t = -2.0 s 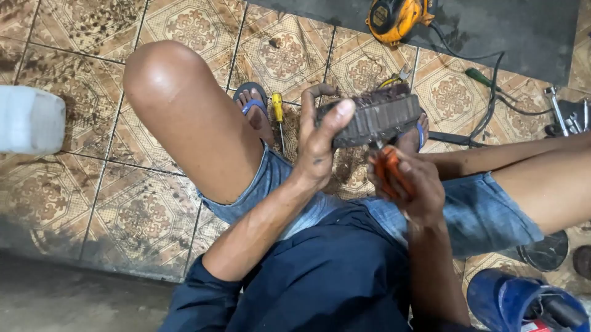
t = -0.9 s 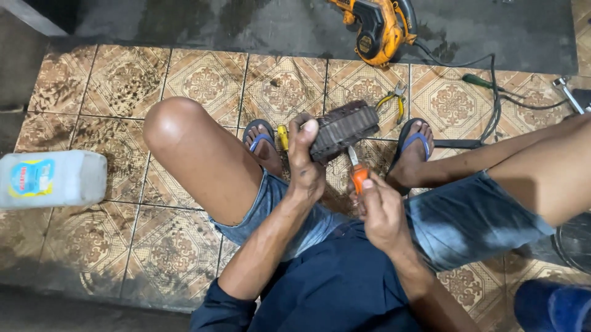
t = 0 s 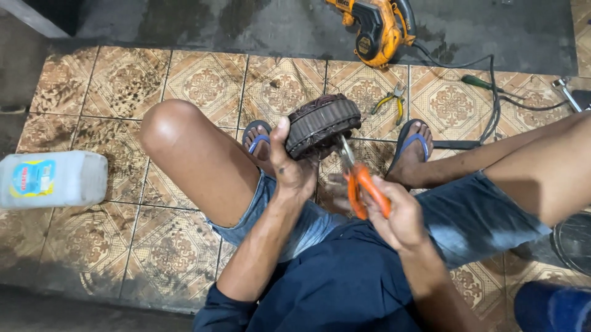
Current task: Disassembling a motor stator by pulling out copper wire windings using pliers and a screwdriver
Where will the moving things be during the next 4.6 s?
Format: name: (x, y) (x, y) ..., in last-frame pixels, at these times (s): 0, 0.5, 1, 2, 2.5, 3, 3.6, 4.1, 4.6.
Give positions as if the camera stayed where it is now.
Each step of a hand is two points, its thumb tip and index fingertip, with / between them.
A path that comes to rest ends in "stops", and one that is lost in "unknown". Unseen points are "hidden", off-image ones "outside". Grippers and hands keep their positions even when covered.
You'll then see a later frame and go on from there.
motor stator with copper windings: (323, 126) (334, 131) (336, 134) (327, 118) (326, 102) (328, 107) (333, 110) (334, 112) (342, 120)
orange-handled long-nose pliers: (358, 178) (361, 175) (354, 174) (436, 189) (360, 180) (360, 164) (364, 162) (355, 157) (340, 163)
left hand: (287, 118)/(292, 113) (299, 126)/(312, 120) (301, 130)/(305, 117) (291, 119)/(306, 115) (287, 116)/(282, 107) (288, 108)/(292, 100) (297, 107)/(300, 100) (305, 108)/(298, 103) (306, 109)/(326, 110)
right hand: (360, 179)/(348, 202) (379, 170)/(384, 205) (359, 183)/(348, 191) (460, 198)/(428, 179) (381, 173)/(386, 195) (377, 159)/(376, 189) (377, 170)/(360, 159) (361, 165)/(361, 196) (347, 173)/(347, 198)

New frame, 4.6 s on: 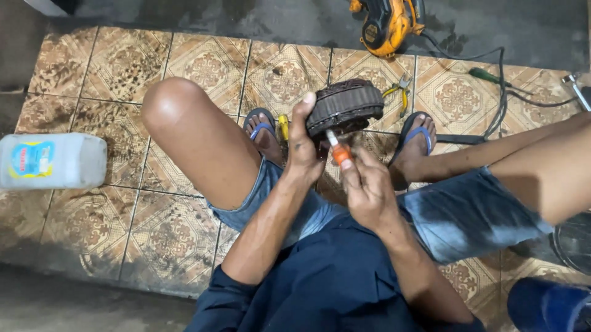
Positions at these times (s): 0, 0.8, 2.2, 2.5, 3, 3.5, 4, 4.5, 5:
motor stator with copper windings: (344, 109) (330, 103) (310, 99) (319, 103) (345, 104) (320, 94) (313, 101) (321, 103) (318, 101)
orange-handled long-nose pliers: (341, 153) (350, 140) (363, 180) (361, 165) (355, 152) (432, 151) (368, 153) (370, 154) (370, 176)
left hand: (308, 96)/(329, 98) (284, 87)/(313, 85) (264, 88)/(292, 79) (272, 92)/(301, 82) (315, 96)/(317, 98) (279, 97)/(303, 86) (266, 95)/(291, 82) (276, 103)/(298, 89) (278, 91)/(302, 83)
right hand: (348, 164)/(347, 189) (366, 129)/(371, 165) (384, 180)/(380, 195) (378, 156)/(373, 179) (364, 152)/(343, 147) (452, 158)/(409, 151) (401, 148)/(368, 159) (394, 149)/(359, 155) (382, 176)/(360, 168)

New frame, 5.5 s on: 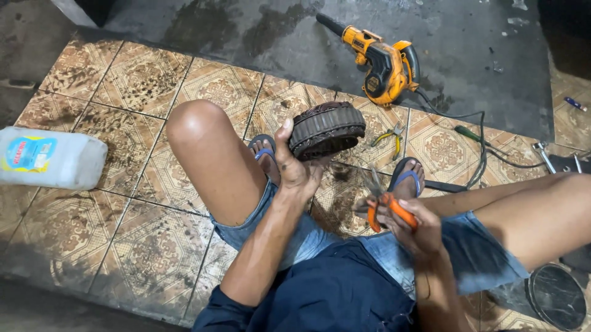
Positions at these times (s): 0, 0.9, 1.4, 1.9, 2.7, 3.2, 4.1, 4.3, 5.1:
motor stator with copper windings: (327, 130) (330, 130) (340, 137) (346, 136) (360, 149) (353, 144) (329, 130) stops
orange-handled long-nose pliers: (384, 202) (387, 213) (362, 182) (388, 191) (351, 187) (372, 186) (381, 203) (367, 189) (374, 228)
left hand: (288, 119)/(311, 114) (293, 117)/(313, 115) (304, 131)/(319, 124) (314, 129)/(321, 128) (334, 137)/(332, 131) (325, 135)/(329, 132) (290, 118)/(311, 114) (293, 121)/(313, 116) (294, 124)/(313, 117)
right hand: (412, 200)/(414, 228) (400, 213)/(391, 232) (383, 185)/(386, 211) (400, 188)/(398, 215) (356, 181)/(354, 212) (388, 177)/(392, 207) (397, 211)/(395, 230) (381, 190)/(384, 209) (387, 226)/(360, 226)

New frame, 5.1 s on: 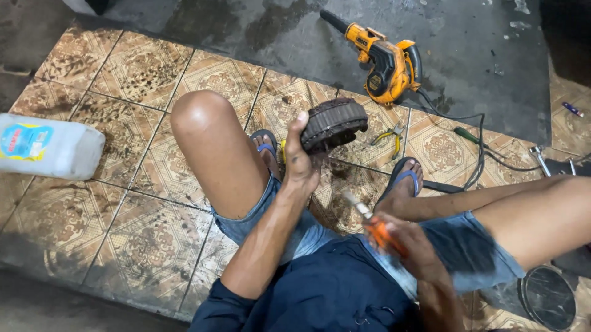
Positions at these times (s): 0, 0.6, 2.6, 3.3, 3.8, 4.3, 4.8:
motor stator with copper windings: (333, 125) (345, 134) (259, 104) (267, 111) (325, 123) (374, 169) (384, 186)
orange-handled long-nose pliers: (375, 227) (370, 183) (495, 187) (486, 56) (446, 158) (424, 156) (442, 179)
left hand: (301, 120)/(319, 113) (313, 125)/(320, 122) (224, 111)/(244, 99) (222, 102)/(255, 108) (280, 116)/(320, 103) (368, 194)/(348, 123) (381, 221)/(358, 128)
right hand: (389, 225)/(362, 225) (384, 180)/(361, 192) (493, 179)/(483, 192) (488, 44)/(486, 52) (452, 179)/(441, 163) (426, 184)/(411, 184) (442, 189)/(428, 178)

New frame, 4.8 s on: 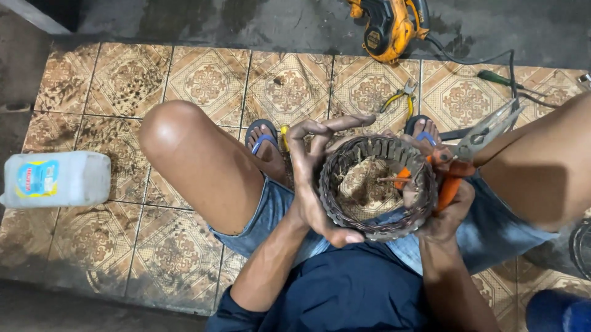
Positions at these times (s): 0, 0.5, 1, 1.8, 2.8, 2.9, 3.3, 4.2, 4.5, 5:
motor stator with copper windings: (378, 187) (388, 190) (394, 198) (396, 204) (398, 194) (396, 193) (393, 194) (397, 195) (393, 194) (394, 199)
orange-handled long-nose pliers: (452, 162) (460, 166) (467, 166) (466, 166) (470, 165) (468, 166) (468, 169) (467, 171) (466, 169) (470, 173)
left hand: (370, 243)/(328, 131) (374, 242)/(337, 134) (386, 253)/(346, 150) (389, 264)/(347, 160) (386, 249)/(381, 130) (381, 248)/(379, 130) (374, 245)/(377, 130) (378, 247)/(375, 132) (376, 246)/(375, 133) (375, 250)/(376, 138)
right hand: (454, 174)/(435, 162) (473, 167)/(449, 158) (473, 188)/(464, 172) (461, 214)/(457, 172) (440, 236)/(451, 164) (437, 238)/(451, 163) (447, 207)/(458, 170) (443, 229)/(465, 166) (470, 166)/(462, 165) (464, 188)/(477, 174)

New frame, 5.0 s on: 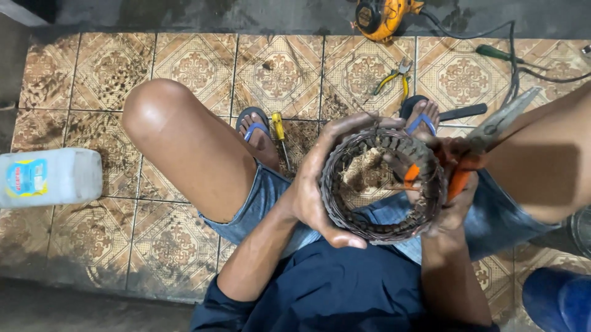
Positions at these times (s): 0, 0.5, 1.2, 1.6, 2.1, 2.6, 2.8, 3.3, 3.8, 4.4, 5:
motor stator with copper windings: (382, 186) (382, 197) (393, 187) (396, 172) (392, 177) (319, 111) (309, 118) (358, 173) (332, 157) (320, 131) (306, 113)
orange-handled long-nose pliers: (464, 155) (463, 169) (468, 145) (466, 130) (471, 137) (441, 159) (427, 173) (421, 176) (423, 184) (407, 185) (364, 209)
left hand: (362, 241)/(359, 122) (359, 255)/(371, 134) (382, 254)/(365, 128) (392, 244)/(374, 110) (389, 243)/(353, 116) (264, 140)/(317, 88) (265, 159)/(303, 82) (350, 230)/(321, 106) (281, 198)/(320, 98) (270, 176)/(296, 84) (254, 152)/(284, 101)
right hand: (458, 171)/(471, 156) (487, 179)/(451, 160) (459, 166)/(434, 145) (447, 148)/(445, 128) (446, 154)/(461, 149) (469, 175)/(443, 175) (453, 188)/(444, 218) (436, 197)/(424, 175) (435, 188)/(438, 213) (425, 198)/(411, 219) (381, 220)/(382, 236)

